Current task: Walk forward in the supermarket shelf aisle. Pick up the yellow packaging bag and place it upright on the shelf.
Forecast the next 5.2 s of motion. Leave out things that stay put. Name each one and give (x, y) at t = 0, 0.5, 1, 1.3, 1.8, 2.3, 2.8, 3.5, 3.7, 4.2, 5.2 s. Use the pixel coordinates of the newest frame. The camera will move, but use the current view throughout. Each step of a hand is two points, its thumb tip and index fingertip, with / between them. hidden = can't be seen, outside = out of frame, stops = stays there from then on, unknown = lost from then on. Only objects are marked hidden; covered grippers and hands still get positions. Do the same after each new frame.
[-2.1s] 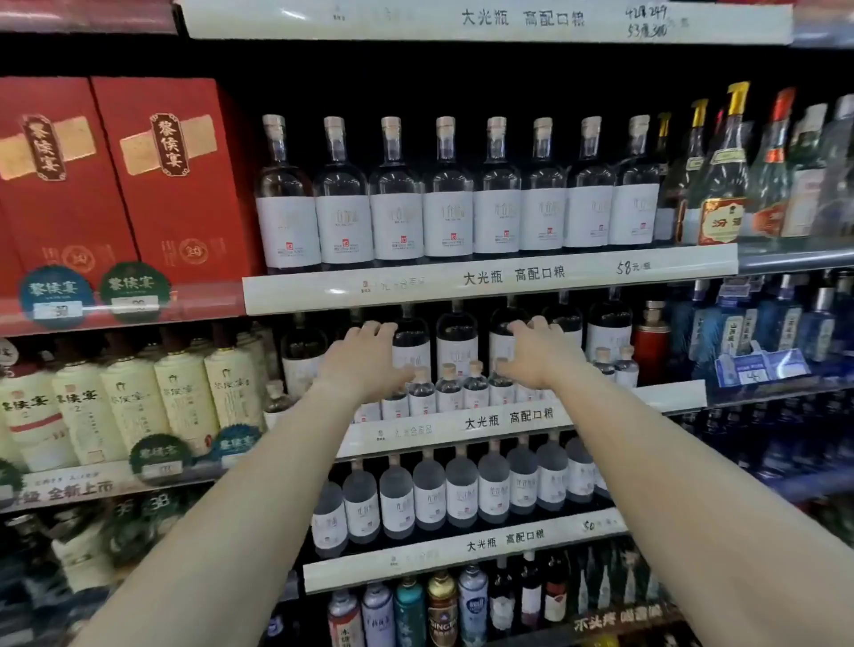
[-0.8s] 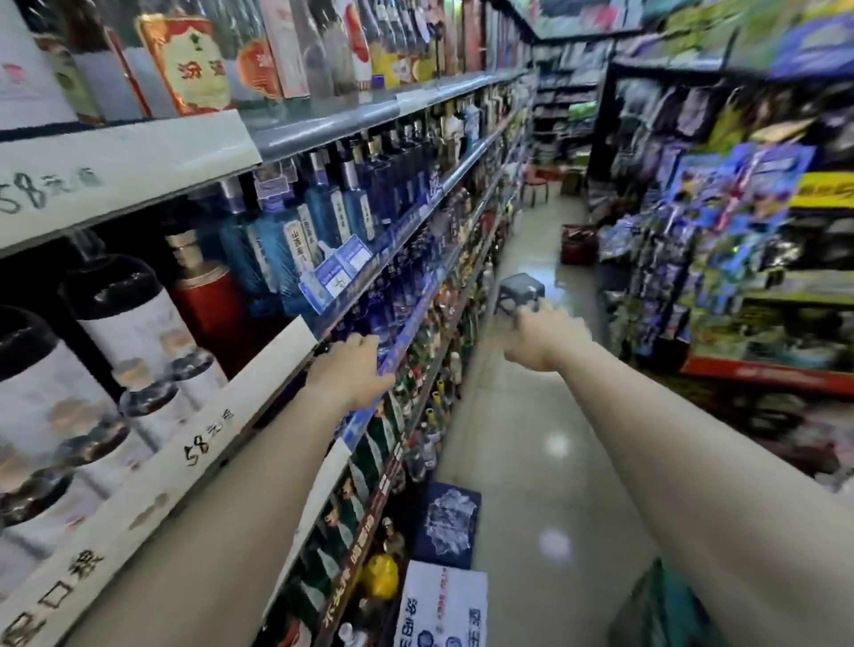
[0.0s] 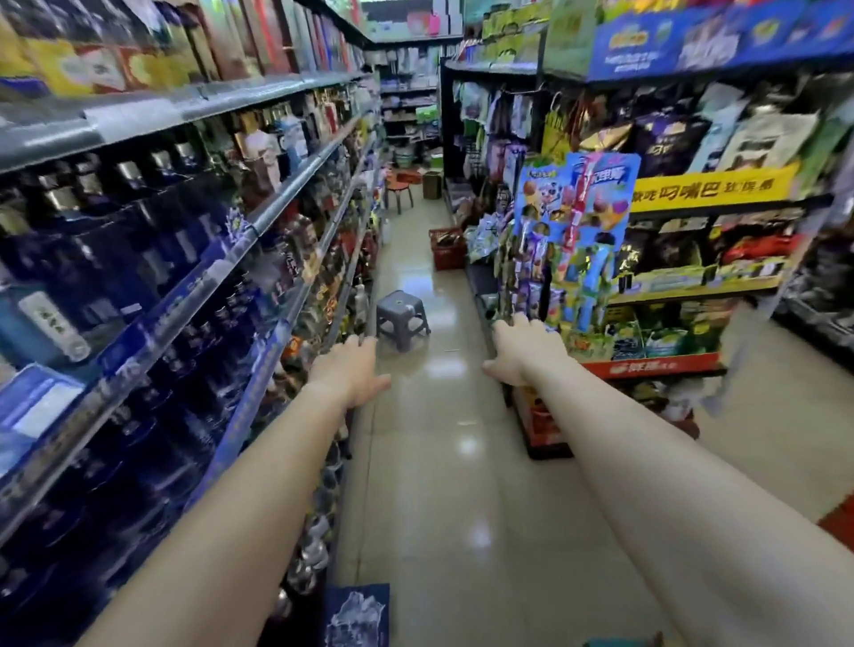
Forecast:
left hand: (392, 374)/(374, 341) (418, 293)/(405, 274) (385, 242)/(377, 235) (392, 229)/(387, 223) (410, 202)/(407, 197) (434, 195)/(436, 192) (475, 203)/(483, 202) (494, 220)/(508, 224) (490, 227)/(503, 232) (500, 304)/(513, 307) (496, 306)/(508, 306)
right hand: (481, 365)/(501, 335) (481, 294)/(493, 278) (430, 245)/(441, 236) (425, 230)/(434, 222) (438, 208)/(447, 205) (458, 200)/(470, 202) (486, 208)/(501, 213) (491, 221)/(500, 231) (486, 226)/(495, 236) (490, 310)/(500, 318) (485, 321)/(494, 328)

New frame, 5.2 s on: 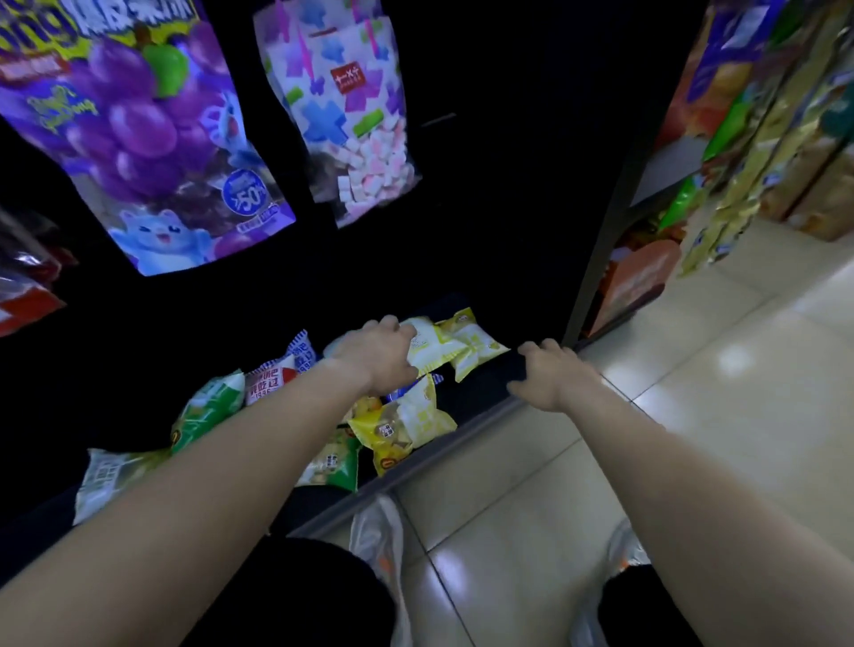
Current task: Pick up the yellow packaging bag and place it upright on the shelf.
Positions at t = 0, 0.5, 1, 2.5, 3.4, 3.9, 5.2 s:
yellow snack bag: (472, 341) (472, 341) (481, 336) (485, 366) (460, 276) (447, 275) (444, 274)
yellow snack bag: (430, 347) (430, 347) (430, 347) (430, 347) (430, 347) (430, 347) (455, 343)
left hand: (418, 366)/(409, 327) (432, 344)/(428, 316) (440, 335)/(430, 310) (470, 362)/(474, 318) (451, 274)/(443, 255) (433, 286)/(425, 259) (432, 345)/(428, 316)
right hand: (506, 385)/(522, 348) (480, 359)/(491, 328) (495, 321)/(495, 317) (495, 353)/(494, 335) (496, 346)/(497, 333) (477, 358)/(482, 348) (477, 318)/(475, 312)

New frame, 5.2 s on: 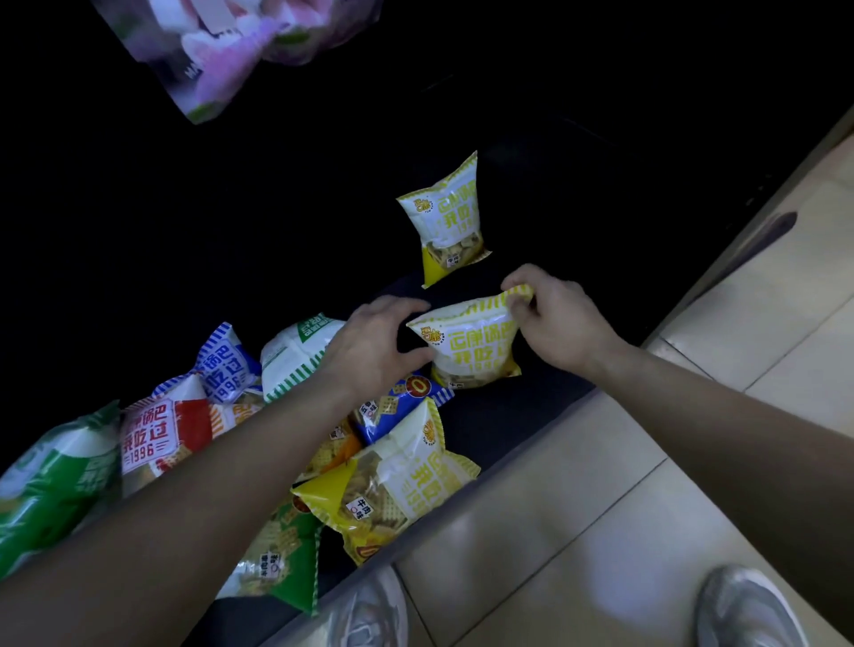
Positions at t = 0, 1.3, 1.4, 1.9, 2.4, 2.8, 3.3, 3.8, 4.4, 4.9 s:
yellow snack bag: (471, 340) (489, 255) (539, 324) (539, 324) (539, 324) (539, 324) (539, 324) (539, 324) (548, 309) (495, 238)
yellow snack bag: (387, 483) (387, 483) (387, 483) (395, 479) (399, 452) (412, 393) (471, 378) (620, 381) (638, 387) (527, 289)
left hand: (432, 348)/(423, 296) (460, 281)/(425, 223) (423, 338)/(399, 282) (388, 486)/(373, 404) (399, 483)/(382, 409) (406, 421)/(378, 371) (476, 407)/(439, 354) (498, 343)/(487, 298) (540, 357)/(549, 300) (461, 219)/(461, 219)
right hand: (509, 297)/(505, 284) (487, 395)/(487, 363) (470, 415)/(469, 375) (413, 486)/(395, 402) (400, 465)/(399, 355) (428, 404)/(466, 306) (469, 391)/(506, 324) (610, 396)/(663, 326) (632, 405)/(686, 333) (524, 310)/(563, 240)

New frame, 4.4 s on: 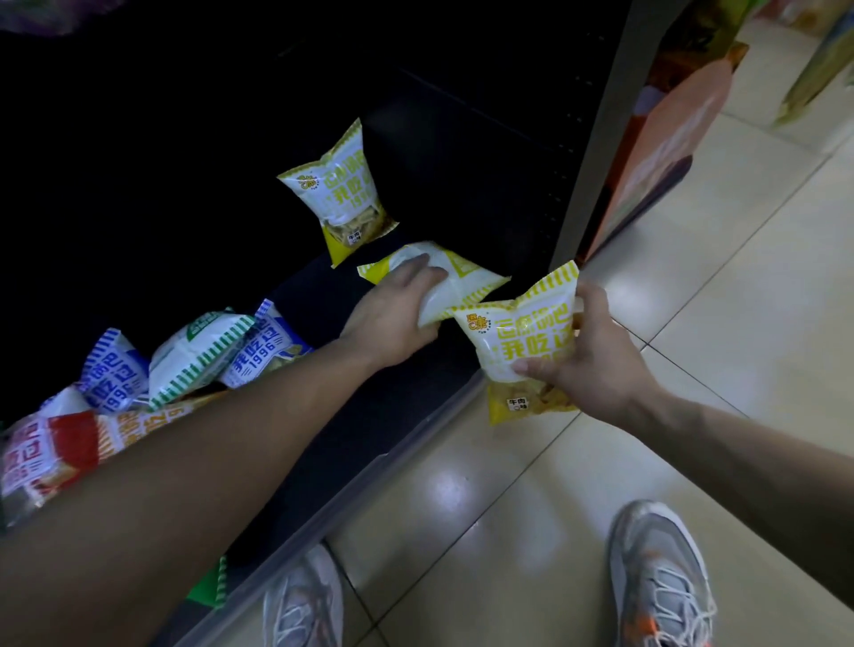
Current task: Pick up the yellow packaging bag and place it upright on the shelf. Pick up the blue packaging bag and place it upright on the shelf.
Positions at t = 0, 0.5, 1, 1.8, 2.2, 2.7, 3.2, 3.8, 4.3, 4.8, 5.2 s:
yellow snack bag: (440, 279) (380, 212) (365, 211) stops
yellow snack bag: (524, 347) (413, 260) (414, 257) (402, 255) (406, 243) stops
blue snack bag: (267, 351) (267, 351) (267, 351) (267, 351) (267, 351) (267, 351) (302, 372) (316, 390) (449, 301) (473, 308) (466, 297)
left hand: (437, 328)/(441, 270) (341, 195)/(343, 195) (329, 197)/(329, 207) (312, 226)/(292, 195) (210, 342)/(196, 287) (162, 433)/(152, 371) (164, 418)/(154, 359) (281, 384)/(259, 306) (440, 293)/(415, 262) (439, 293)/(431, 266) (438, 282)/(428, 266)
right hand: (514, 366)/(561, 289) (410, 282)/(444, 207) (416, 274)/(438, 202) (414, 268)/(419, 211) (333, 301)/(350, 248) (264, 393)/(313, 344) (326, 411)/(345, 344) (360, 476)/(377, 337) (555, 381)/(557, 319) (531, 400)/(534, 336) (522, 402)/(521, 343)

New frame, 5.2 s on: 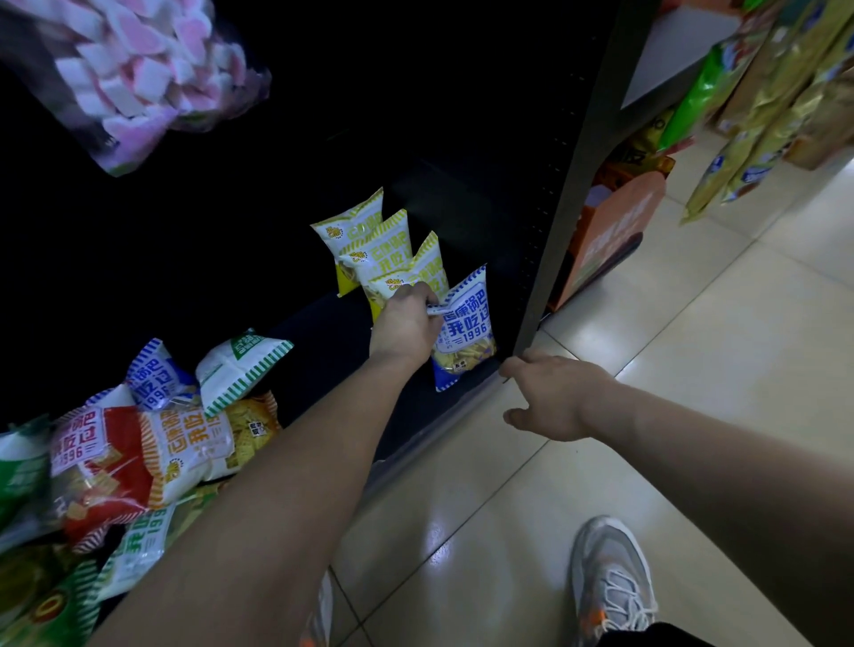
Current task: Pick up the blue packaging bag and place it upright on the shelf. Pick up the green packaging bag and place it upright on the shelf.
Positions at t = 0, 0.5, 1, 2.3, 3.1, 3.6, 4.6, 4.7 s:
green and white snack bag: (242, 370) (242, 370) (242, 370) (188, 355) (223, 405) (271, 311) (265, 276) (265, 276)
left hand: (439, 317)/(431, 304) (420, 336)/(402, 285) (151, 455)/(133, 390) (115, 413)/(77, 363) (195, 383)/(169, 338) (253, 297)/(233, 280) (180, 377)/(163, 336) (135, 430)/(118, 387)
right hand: (501, 411)/(502, 367) (472, 403)/(473, 358) (308, 412)/(316, 356) (194, 306)/(204, 308) (301, 343)/(320, 292) (364, 365)/(372, 323) (249, 412)/(258, 368) (225, 431)/(235, 388)

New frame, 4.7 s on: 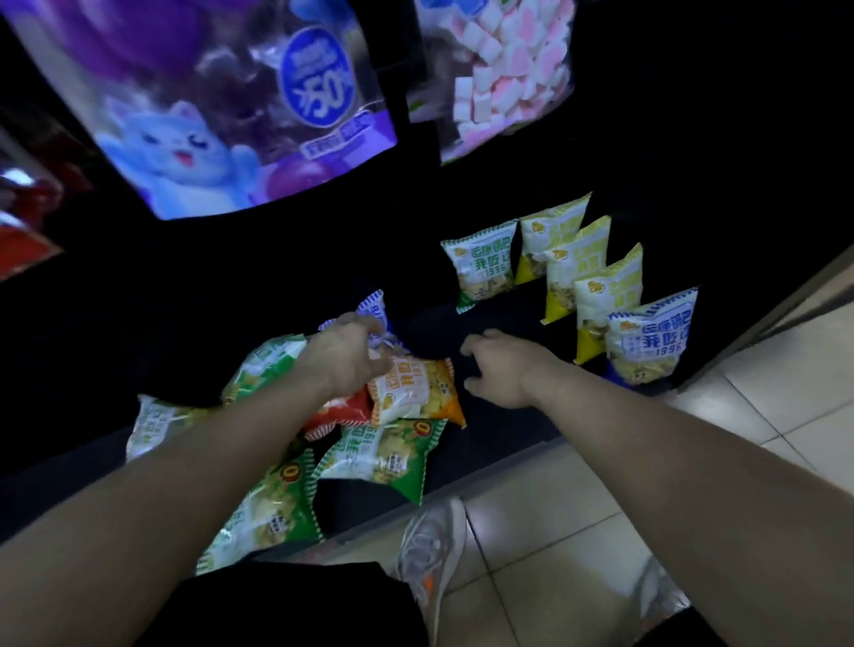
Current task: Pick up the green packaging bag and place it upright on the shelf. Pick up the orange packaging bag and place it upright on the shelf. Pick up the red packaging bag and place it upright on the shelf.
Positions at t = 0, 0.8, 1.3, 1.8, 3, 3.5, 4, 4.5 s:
orange snack bag: (416, 391) (416, 391) (424, 384) (478, 308) (508, 289) (503, 293) (491, 290) (491, 290)
left hand: (391, 361)/(378, 324) (348, 377)/(334, 345) (361, 374)/(350, 342) (445, 324)/(441, 289) (496, 281)/(480, 262) (486, 283)/(473, 263) (425, 326)/(408, 294) (317, 429)/(309, 391)
right hand: (463, 380)/(463, 347) (393, 405)/(395, 353) (401, 410)/(415, 364) (448, 340)/(475, 263) (563, 358)/(570, 319) (543, 360)/(548, 322) (504, 368)/(506, 329) (362, 485)/(391, 421)

